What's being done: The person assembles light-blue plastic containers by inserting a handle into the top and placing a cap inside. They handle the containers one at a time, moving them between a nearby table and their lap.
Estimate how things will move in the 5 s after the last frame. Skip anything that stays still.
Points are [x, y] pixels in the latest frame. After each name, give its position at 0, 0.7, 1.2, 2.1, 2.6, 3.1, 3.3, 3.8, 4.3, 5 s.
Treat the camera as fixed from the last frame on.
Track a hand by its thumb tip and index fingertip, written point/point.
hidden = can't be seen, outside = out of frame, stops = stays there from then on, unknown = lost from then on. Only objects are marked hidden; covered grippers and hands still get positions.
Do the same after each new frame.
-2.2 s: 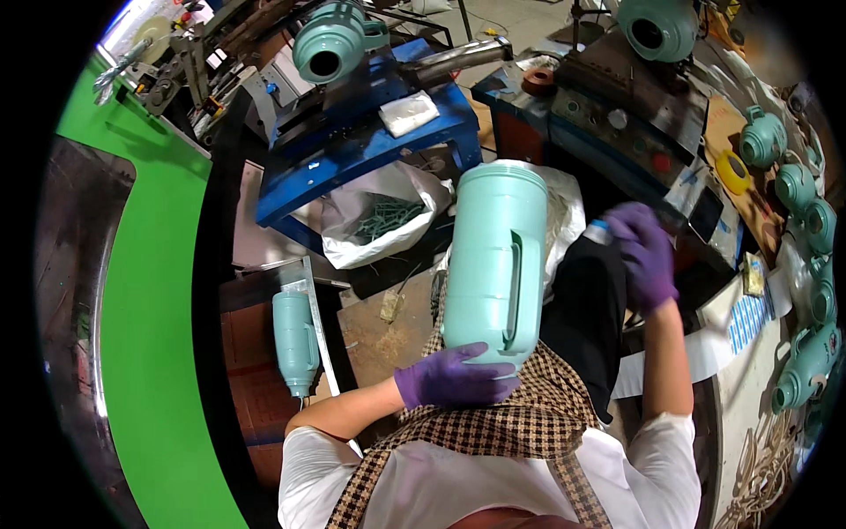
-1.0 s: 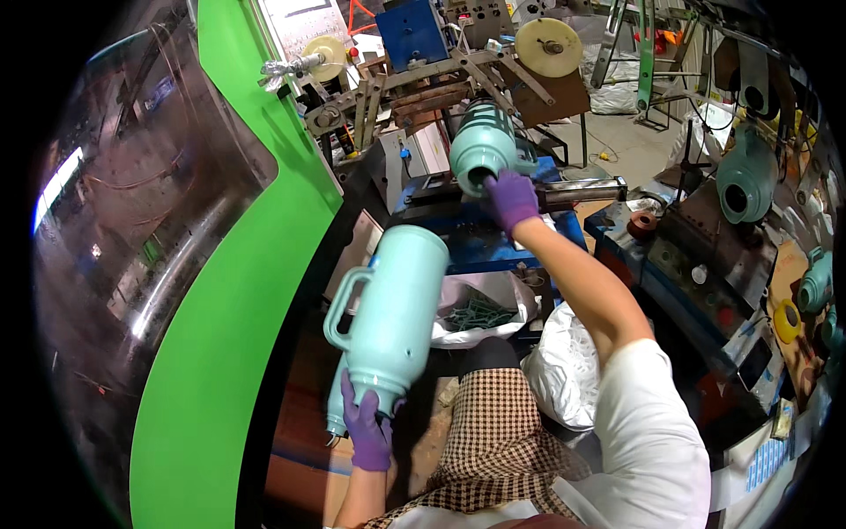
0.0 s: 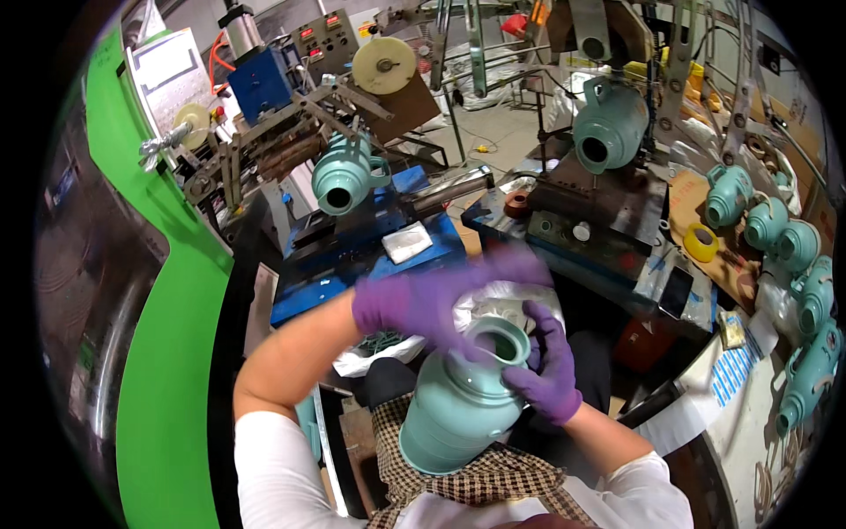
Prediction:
light-blue plastic jug: [463, 397] [383, 292] [577, 162] [610, 130] stops
light-blue plastic jug: [609, 126] [601, 145] [570, 432] [545, 417] [505, 383] [477, 382] [485, 385] [489, 389] [502, 390] [510, 399]
beige curved handle: hidden hidden hidden hidden hidden [787, 456] hidden hidden [518, 236] [511, 241]
left hand: [489, 353]/[528, 276] [318, 346]/[298, 316] [539, 204]/[514, 186] [602, 432]/[612, 398] [499, 294]/[537, 289] [468, 272]/[481, 278] [473, 280]/[488, 279] [487, 287]/[498, 287] [485, 299]/[493, 293] [482, 323]/[504, 291]
right hand: [502, 375]/[517, 309] [591, 195]/[585, 155] [652, 443]/[653, 433] [620, 404]/[621, 376] unknown

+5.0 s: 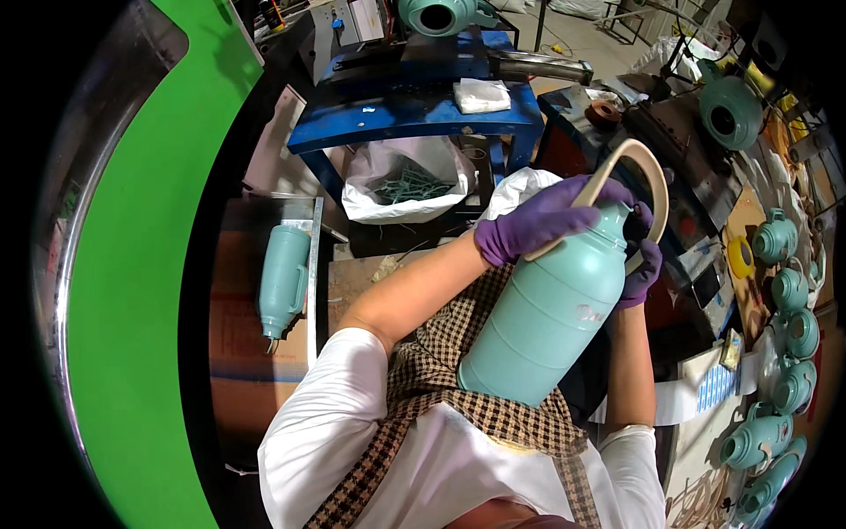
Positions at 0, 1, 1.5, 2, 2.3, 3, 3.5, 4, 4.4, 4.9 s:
light-blue plastic jug: [549, 307] [576, 326] [563, 311] [544, 311] [597, 324] [772, 485] hidden hidden hidden hidden
light-blue plastic jug: [283, 278] [283, 278] [283, 278] [283, 278] [283, 278] [283, 278] [283, 278] [263, 244] [392, 295] [426, 277]
beige curved handle: [634, 149] [668, 199] [655, 176] [654, 182] [665, 306] hidden hidden hidden hidden hidden
left hand: [592, 219]/[611, 195] [576, 268]/[577, 264] [574, 264]/[597, 234] [559, 273]/[578, 263] [597, 339]/[618, 306] [460, 252]/[469, 244] [287, 345]/[296, 351] [260, 278]/[261, 284] [395, 323]/[390, 300] [454, 319]/[453, 254]
right hand: [651, 241]/[636, 201] [620, 229]/[603, 202] [612, 228]/[596, 201] [611, 223]/[584, 200] [642, 247]/[639, 233] unknown

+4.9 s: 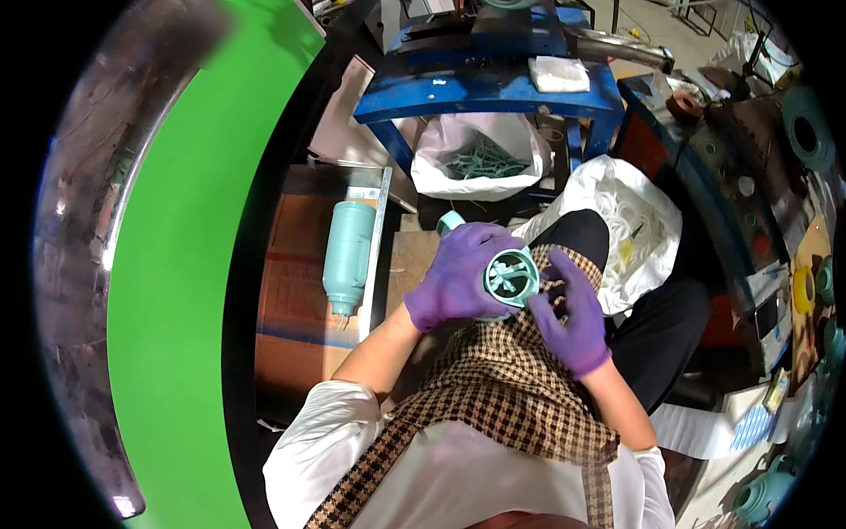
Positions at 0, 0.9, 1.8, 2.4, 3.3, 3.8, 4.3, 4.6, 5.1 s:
light-blue plastic jug: [489, 267] [489, 259] [488, 258] [498, 251] [497, 240] [503, 159] [501, 242] [512, 245] [519, 242]
small yellow trimming knife: hidden hidden hidden [657, 194] [588, 257] [614, 231] [625, 236] stops
left hand: [513, 311]/[521, 243] [544, 341]/[554, 286] [536, 304]/[529, 256] [556, 299]/[563, 251] [570, 295]/[584, 256] [501, 205]/[483, 150] [511, 284]/[507, 227] [539, 278]/[538, 223] [555, 297]/[570, 251]
right hand: [533, 300]/[545, 260] [522, 343]/[532, 323] [623, 247]/[635, 241] [650, 192]/[661, 183] [592, 281]/[594, 270] [612, 250]/[612, 238] [632, 221]/[636, 227] [565, 295]/[557, 278] [534, 294]/[529, 286]

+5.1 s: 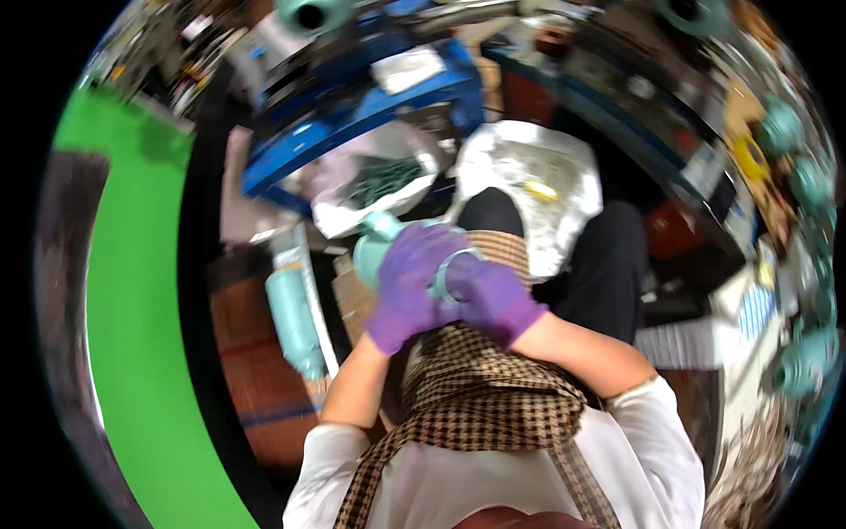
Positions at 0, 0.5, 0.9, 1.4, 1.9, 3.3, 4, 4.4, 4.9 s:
light-blue plastic jug: [315, 13] [315, 13] [315, 13] [315, 13] [315, 13] [315, 13] [315, 13] outside [481, 336]
light-blue plastic jug: [410, 258] [424, 256] [415, 258] [410, 261] [410, 261] [502, 244] [432, 273] [291, 243] [316, 1]
small blue-and-white sticker: hidden hidden hidden hidden hidden [564, 203] [457, 209] hidden hidden
left hand: [472, 292]/[464, 243] [492, 303]/[489, 254] [483, 300]/[474, 240] [477, 294]/[477, 240] [489, 301]/[484, 251] [490, 359]/[518, 350] [424, 396]/[382, 324] [298, 352]/[271, 329] [332, 57]/[330, 5]
right hand: [453, 296]/[445, 291] [458, 310]/[455, 286] [484, 295]/[465, 289] [474, 289]/[460, 284] [476, 304]/[465, 291] [584, 208]/[579, 202] [474, 160]/[479, 133] [335, 43]/[334, 32] [560, 331]/[577, 295]

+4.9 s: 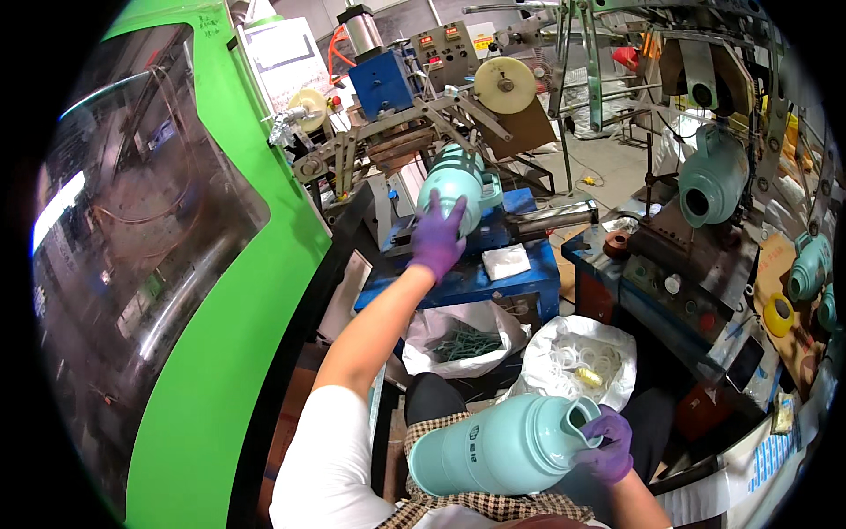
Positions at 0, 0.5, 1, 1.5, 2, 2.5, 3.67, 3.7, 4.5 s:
light-blue plastic jug: [502, 447] [506, 412] [487, 355] [577, 214] [719, 176] [711, 181] stops
light-blue plastic jug: [713, 180] [713, 180] [714, 175] [607, 444] [589, 458] [595, 464] [540, 424] [540, 424] [547, 422]
left hand: [456, 239]/[464, 199] [551, 375]/[606, 312] [424, 287]/[427, 273] [511, 255]/[495, 232] [714, 205]/[697, 174] [640, 499]/[666, 468] [556, 322]/[564, 327] [553, 322]/[560, 326] [570, 319]/[581, 320]
right hand: [561, 463]/[581, 441] [545, 402]/[564, 342] [696, 215]/[713, 174] [689, 474]/[692, 443] [654, 475]/[652, 445] [662, 456]/[675, 420] unknown

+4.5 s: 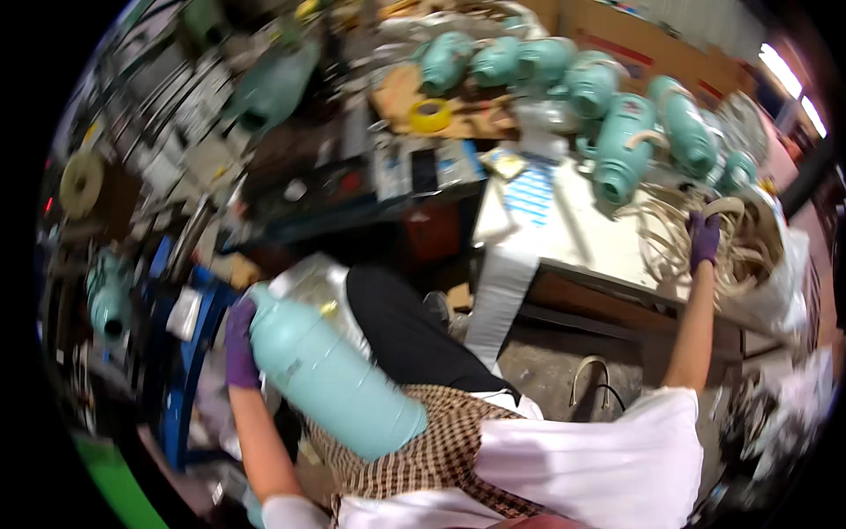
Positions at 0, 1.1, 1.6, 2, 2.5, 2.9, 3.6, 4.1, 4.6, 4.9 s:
light-blue plastic jug: [333, 374] [235, 436] [266, 421] [248, 440] [278, 400] [676, 102] hidden hidden hidden hidden
light-blue plastic jug: [262, 528] [262, 528] [262, 528] [262, 528] [262, 528] [262, 528] [262, 528] [272, 528] outside [188, 490]
beige curved handle: [722, 206] [192, 401] [221, 254] [203, 281] [314, 301] [687, 67] hidden hidden hidden hidden
left hand: [246, 303]/[256, 293] [242, 351]/[237, 323] [256, 366]/[254, 328] [258, 403]/[258, 387] [293, 422]/[280, 364] [304, 402]/[292, 389] [318, 509]/[321, 503] outside [308, 501]/[291, 498] [323, 460]/[258, 434]
right hand: [703, 217]/[704, 207] [276, 400]/[231, 398] [289, 262]/[262, 244] [295, 246]/[249, 281] [272, 306]/[263, 302] [718, 197]/[707, 176] [446, 215]/[430, 201] [350, 327]/[338, 325] [312, 448]/[286, 435] [297, 442]/[273, 428]

